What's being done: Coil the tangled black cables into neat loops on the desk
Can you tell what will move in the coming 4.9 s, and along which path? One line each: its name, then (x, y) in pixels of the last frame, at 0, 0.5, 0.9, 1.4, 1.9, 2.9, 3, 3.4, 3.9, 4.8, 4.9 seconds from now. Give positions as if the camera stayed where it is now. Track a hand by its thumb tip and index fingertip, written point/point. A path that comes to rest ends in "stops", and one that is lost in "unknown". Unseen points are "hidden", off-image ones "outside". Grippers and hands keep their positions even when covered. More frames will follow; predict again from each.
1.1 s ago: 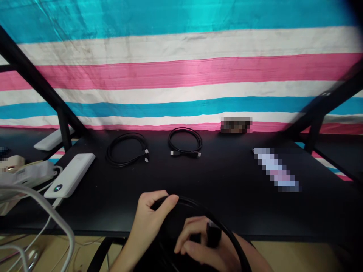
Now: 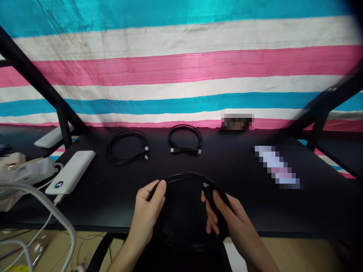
black cable: (188, 210) (189, 187) (185, 185) (179, 180) (192, 130) (187, 135) stops
black cable: (127, 147) (127, 147) (127, 147) (127, 147) (127, 147) (127, 147) (127, 147) (127, 147) (128, 148) (162, 181) (162, 183)
left hand: (166, 180)/(156, 201) (173, 188)/(171, 216) (153, 180)/(155, 212) (148, 176)/(151, 207) (170, 177)/(171, 177) (179, 182)/(178, 188) (179, 182)/(178, 188) (146, 164)/(145, 157) (136, 164)/(136, 156) (138, 174)/(142, 183) (137, 175)/(140, 184)
right hand: (209, 189)/(199, 201) (211, 177)/(208, 192) (202, 184)/(202, 207) (190, 186)/(188, 200) (199, 144)/(200, 150) (194, 143)/(188, 144) (193, 144)/(190, 147) (199, 142)/(199, 152) (200, 143)/(199, 152) (180, 168)/(180, 165) (180, 171)/(181, 167)

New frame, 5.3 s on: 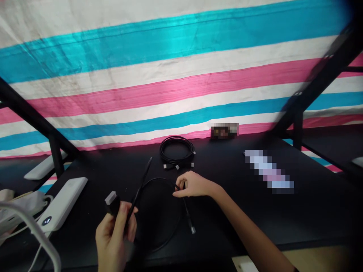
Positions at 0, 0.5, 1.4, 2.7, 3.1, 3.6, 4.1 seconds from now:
black cable: (155, 208) (155, 204) (159, 187) (177, 168) (181, 167) (175, 170) (169, 173)
left hand: (127, 204)/(130, 214) (124, 204)/(129, 218) (122, 201)/(141, 225) (130, 208)/(133, 205) (134, 203)/(132, 200) (141, 232)/(153, 214) (152, 218)/(160, 206)
right hand: (175, 195)/(178, 194) (182, 193)/(182, 189) (184, 161)/(186, 165) (234, 141)/(239, 143) (248, 142)/(254, 143) (232, 141)/(231, 143) (203, 149)/(199, 152)

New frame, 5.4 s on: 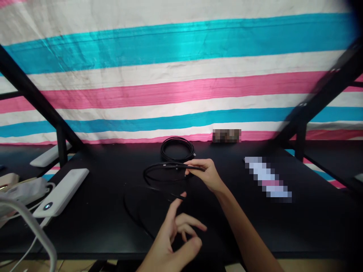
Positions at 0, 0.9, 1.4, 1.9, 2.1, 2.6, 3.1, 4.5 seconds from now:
black cable: (164, 185) (162, 189) (164, 182) (151, 184) (149, 182) (148, 193) (160, 183) (157, 167)
left hand: (193, 234)/(183, 193) (146, 231)/(148, 255) (114, 216)/(120, 259) (91, 220)/outside (112, 218)/(115, 264) (163, 230)/(159, 266) (201, 219)/(179, 226) (136, 175)/(144, 183)
right hand: (185, 169)/(183, 165) (190, 164)/(190, 164) (206, 158)/(205, 163) (197, 159)/(198, 162) (204, 153)/(203, 157) (193, 165)/(180, 166) (197, 192)/(163, 180) (173, 168)/(168, 169)

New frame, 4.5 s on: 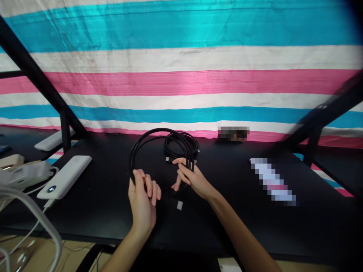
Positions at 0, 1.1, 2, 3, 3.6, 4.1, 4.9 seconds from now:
black cable: (162, 160) (170, 198) (176, 195) (186, 161) (179, 160) (180, 148) (178, 144)
left hand: (140, 166)/(147, 175) (147, 169)/(155, 175) (162, 163)/(169, 172) (177, 178)/(183, 186) (174, 177)/(173, 180) (177, 156)/(172, 163) (178, 157)/(174, 160)
right hand: (178, 162)/(172, 163) (181, 163)/(173, 159) (184, 161)/(173, 157) (215, 146)/(216, 162) (198, 149)/(190, 146) (188, 157)/(189, 156) (192, 154)/(195, 144)

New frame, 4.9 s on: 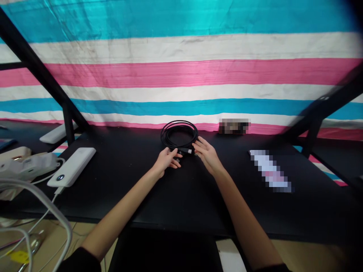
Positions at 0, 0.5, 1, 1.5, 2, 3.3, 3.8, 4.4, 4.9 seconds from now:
right hand: (193, 145)/(196, 136) (191, 145)/(192, 140) (194, 143)/(195, 141) (199, 145)/(198, 141) (195, 144)/(195, 141) (191, 140)/(192, 139) (194, 141)/(196, 133) (212, 143)/(210, 138) (204, 155)/(202, 153)

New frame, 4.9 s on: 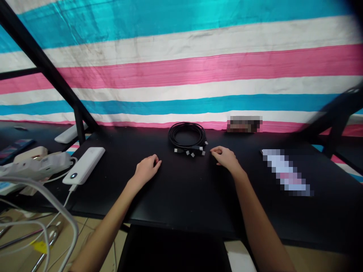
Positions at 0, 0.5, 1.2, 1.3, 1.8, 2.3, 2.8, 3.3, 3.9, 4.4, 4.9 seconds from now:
black cable: (187, 137) (187, 137) (187, 137) (187, 137) (187, 137) (151, 138) (132, 139) stops
black cable: (187, 134) (187, 134) (187, 134) (187, 134) (187, 134) (150, 136) (130, 137) (128, 137) (102, 119) (193, 160) (183, 165)
black cable: (187, 141) (187, 141) (187, 141) (187, 141) (187, 140) (151, 141) (132, 142) stops
left hand: (160, 161)/(159, 165) (161, 162)/(158, 165) (161, 162)/(157, 163) (163, 164)/(162, 159) (187, 152)/(188, 146) (150, 152)/(152, 147) (126, 154)/(131, 148) (144, 139)/(143, 141) (106, 124)/(109, 121) (198, 184)/(203, 174) (171, 153)/(166, 141)
right hand: (212, 154)/(210, 152) (212, 154)/(210, 152) (209, 153)/(210, 153) (209, 153)/(210, 153) (208, 153)/(210, 153) (209, 153)/(210, 153) (209, 153)/(210, 153) (208, 154)/(210, 153) (209, 154)/(209, 153) (218, 134)/(192, 145) (202, 144)/(195, 147)

